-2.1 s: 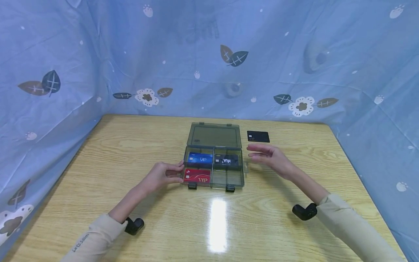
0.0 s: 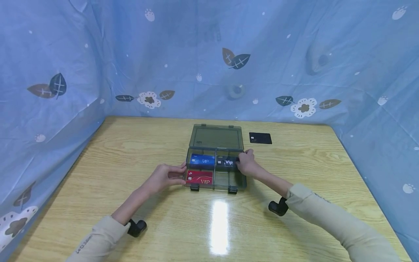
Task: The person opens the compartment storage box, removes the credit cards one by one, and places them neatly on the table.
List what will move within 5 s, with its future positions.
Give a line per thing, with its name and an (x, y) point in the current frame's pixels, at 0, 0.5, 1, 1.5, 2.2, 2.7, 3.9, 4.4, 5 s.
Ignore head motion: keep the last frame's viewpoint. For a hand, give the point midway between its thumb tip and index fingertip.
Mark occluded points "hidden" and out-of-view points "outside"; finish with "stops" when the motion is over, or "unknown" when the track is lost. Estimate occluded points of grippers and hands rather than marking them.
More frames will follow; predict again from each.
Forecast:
dark navy VIP card: (228, 162) (228, 162) (227, 160) (227, 158) (231, 158) (237, 156) (265, 152) (269, 152) (269, 154)
right hand: (241, 165) (239, 165) (237, 158) (234, 154) (240, 156) (247, 154) (275, 152) (280, 152) (279, 153)

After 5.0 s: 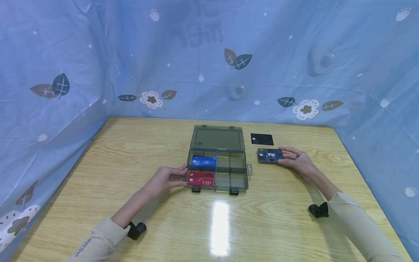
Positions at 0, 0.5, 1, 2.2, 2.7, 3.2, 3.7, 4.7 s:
right hand: (281, 154) (281, 155) (278, 155) (274, 154) (274, 154) (274, 153) (277, 150) (246, 172)

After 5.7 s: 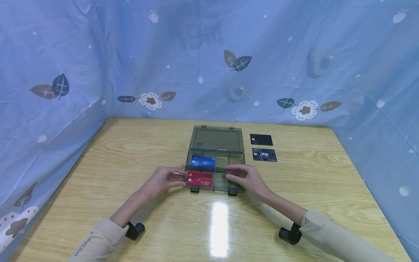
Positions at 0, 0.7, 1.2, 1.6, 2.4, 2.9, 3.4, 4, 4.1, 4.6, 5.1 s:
red VIP card: (200, 180) (200, 180) (200, 180) (199, 180) (197, 180) (197, 180) (197, 178) (210, 171) (216, 169) (255, 173) (276, 181)
right hand: (226, 173) (212, 180) (207, 180) (208, 179) (209, 188) (205, 185) (199, 176) (217, 172) (223, 171) (264, 173) (286, 181)

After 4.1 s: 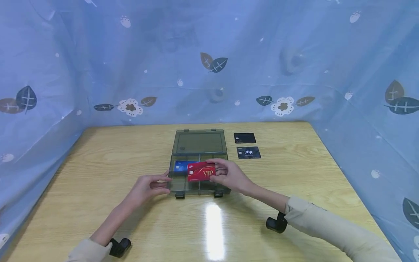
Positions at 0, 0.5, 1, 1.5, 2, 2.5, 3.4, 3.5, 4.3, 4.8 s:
red VIP card: (202, 171) (240, 171) (261, 177) (261, 173) (258, 170) (257, 170) stops
right hand: (209, 172) (249, 171) (270, 176) (270, 172) (266, 170) (265, 169) (264, 168) stops

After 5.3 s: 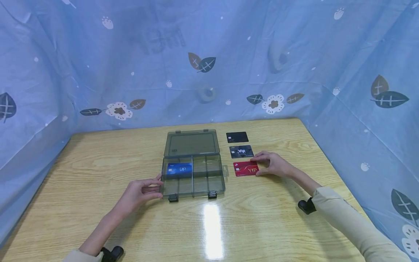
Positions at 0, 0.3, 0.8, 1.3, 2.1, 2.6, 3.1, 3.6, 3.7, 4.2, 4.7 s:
right hand: (255, 168) (254, 167) (258, 155) (238, 160) (200, 163) (189, 166) (187, 171) (185, 172) (185, 172) (182, 172) (180, 163)

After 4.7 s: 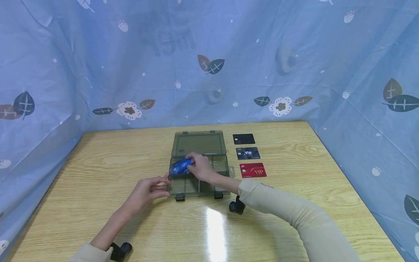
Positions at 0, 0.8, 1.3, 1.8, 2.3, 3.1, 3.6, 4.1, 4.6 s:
bright blue VIP card: (183, 166) (187, 164) (195, 166) (201, 171) (210, 174) (232, 182) (245, 190) (254, 194) (263, 196)
right hand: (187, 162) (192, 162) (202, 165) (210, 169) (219, 173) (242, 181) (255, 188) (264, 192) (273, 195)

